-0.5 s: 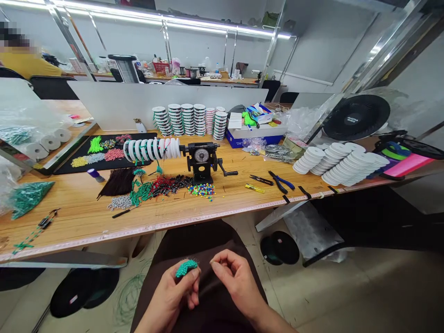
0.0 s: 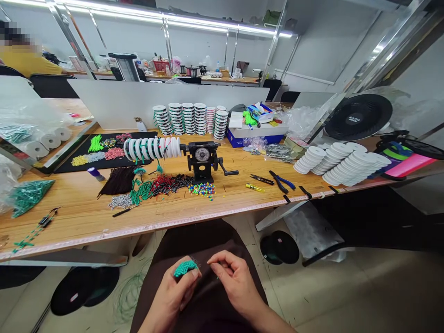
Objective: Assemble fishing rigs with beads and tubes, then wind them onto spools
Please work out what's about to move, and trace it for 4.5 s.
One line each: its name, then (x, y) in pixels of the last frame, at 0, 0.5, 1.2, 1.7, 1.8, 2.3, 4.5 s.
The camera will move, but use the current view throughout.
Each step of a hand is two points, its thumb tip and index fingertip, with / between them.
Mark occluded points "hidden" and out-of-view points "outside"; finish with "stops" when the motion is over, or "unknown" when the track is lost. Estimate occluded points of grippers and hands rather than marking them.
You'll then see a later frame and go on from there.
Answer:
teal bead bunch on wire holder: (185, 268) (186, 273) (192, 271) (193, 272) (193, 272) (197, 274) (142, 202)
fishing line rig with green and black beads: (207, 264) (206, 269) (205, 272) (207, 273) (228, 254) (236, 251) (221, 287)
left hand: (199, 266)/(194, 278) (199, 273)/(194, 284) (206, 269)/(199, 282) (208, 269)/(201, 282) (208, 271)/(201, 283) (212, 273)/(203, 284) (144, 205)/(135, 203)
right hand: (210, 263)/(206, 267) (208, 267)/(205, 271) (205, 272)/(205, 277) (207, 272)/(204, 276) (207, 272)/(205, 277) (205, 275)/(207, 280) (216, 252)/(215, 255)

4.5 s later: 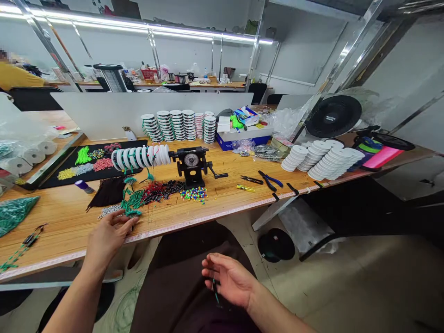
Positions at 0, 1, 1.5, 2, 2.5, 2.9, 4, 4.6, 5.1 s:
fishing line rig with green and black beads: (216, 290) (199, 286) (189, 288) (187, 288) (190, 290) (192, 288) (190, 288) (189, 278) (185, 286)
left hand: (136, 216)/(126, 214) (187, 271)/(189, 278) (181, 267)/(181, 282) (180, 270)/(184, 282) (185, 270)/(190, 279) (181, 270)/(186, 276) (186, 267)/(190, 277) (186, 264)/(190, 271) (158, 254)/(152, 275)
right hand: (209, 256)/(210, 259) (209, 291)/(201, 290) (206, 290)/(201, 293) (206, 285)/(202, 288) (197, 291)/(198, 304) (207, 293)/(207, 301) (195, 296)/(189, 297) (188, 289)/(186, 290) (192, 288)/(191, 302)

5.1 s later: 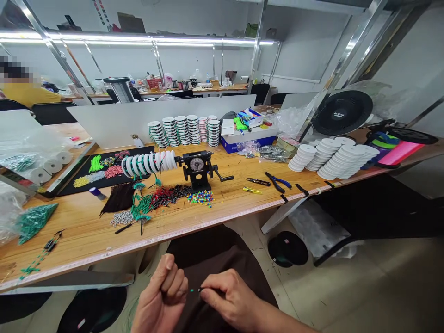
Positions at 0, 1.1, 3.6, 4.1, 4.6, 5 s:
fishing line rig with green and black beads: (196, 290) (215, 282) hidden hidden (208, 265) hidden
small black snips: (259, 181) (259, 181) (224, 262) (254, 184) stops
left hand: (168, 258)/(163, 278) (192, 255)/(200, 261) unknown
right hand: (202, 292)/(202, 306) (213, 294)/(204, 288) (225, 259)/(224, 278) (252, 189)/(249, 192) (230, 215)/(223, 215) (201, 268)/(208, 278)

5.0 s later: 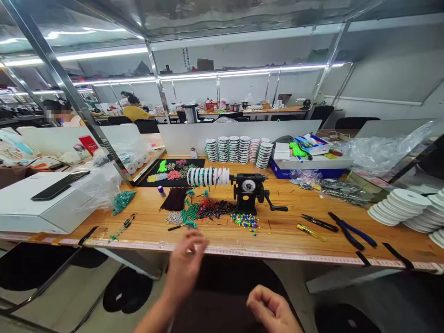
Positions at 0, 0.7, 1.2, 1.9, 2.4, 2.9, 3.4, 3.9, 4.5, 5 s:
fishing line rig with green and black beads: hidden hidden hidden (252, 310) (252, 312) (252, 312) (253, 312) (252, 311) (250, 303) (253, 299)
thin black tube: hidden hidden hidden (245, 307) (247, 310) (248, 311) (249, 310) (248, 309) (233, 298) (229, 299)
left hand: (202, 241)/(205, 244) (167, 200)/(163, 203) unknown

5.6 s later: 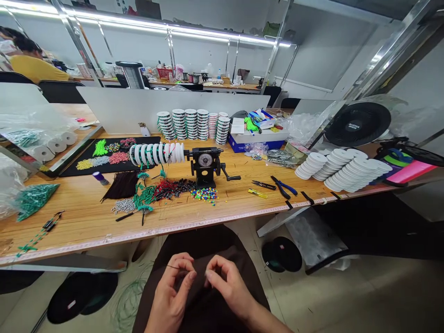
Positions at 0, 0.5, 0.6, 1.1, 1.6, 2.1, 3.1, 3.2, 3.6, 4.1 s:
fishing line rig with green and black beads: (205, 275) (204, 273) (205, 275) (202, 277) (205, 274) (202, 278) (206, 282) (206, 283) (205, 284) (207, 276)
thin black tube: (178, 268) (177, 271) (177, 273) (174, 279) (176, 275) (177, 277) hidden hidden hidden hidden
small silver swivel: hidden hidden hidden hidden hidden hidden hidden hidden (106, 215) (168, 260)
left hand: (195, 270)/(194, 277) (194, 273)/(194, 278) (197, 274)/(196, 280) (197, 274)/(196, 281) (196, 272)/(195, 282) (202, 278)/(200, 284) (113, 216)/(109, 222) (114, 216)/(110, 221) (109, 213)/(107, 218) (164, 253)/(164, 261)
right hand: (205, 271)/(208, 276) (204, 273)/(208, 279) (205, 274)/(209, 280) (207, 279)/(204, 284) (209, 279)/(201, 279) (207, 280)/(197, 285) unknown

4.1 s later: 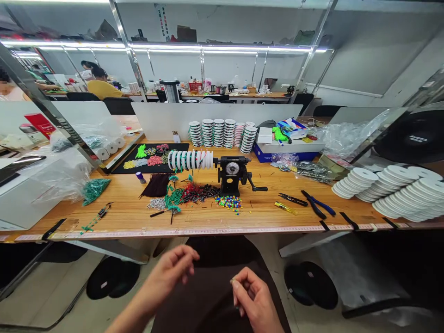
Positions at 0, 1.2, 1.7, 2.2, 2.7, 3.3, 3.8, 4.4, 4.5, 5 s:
fishing line rig with green and black beads: (232, 283) (255, 319) (255, 320) (257, 322) (259, 325) (256, 323) (233, 284) (230, 282) stops
small silver swivel: (196, 258) (214, 266) (216, 269) (215, 269) (214, 268) (216, 272) (230, 282) hidden hidden hidden
left hand: (193, 250)/(192, 258) (215, 264)/(210, 264) (218, 265)/(213, 269) (218, 266)/(213, 270) (216, 266)/(211, 270) (217, 269)/(214, 275) (229, 282)/(226, 285) (228, 283)/(230, 292) (229, 282)/(227, 295) (232, 280)/(223, 290)
right hand: (232, 279)/(235, 293) (252, 299)/(254, 305) (254, 299)/(255, 304) (255, 301)/(257, 307) (259, 303)/(259, 310) (255, 297)/(258, 303) (237, 290)/(237, 295) (239, 290)/(234, 297) (240, 289)/(234, 293) (237, 281)/(230, 284)

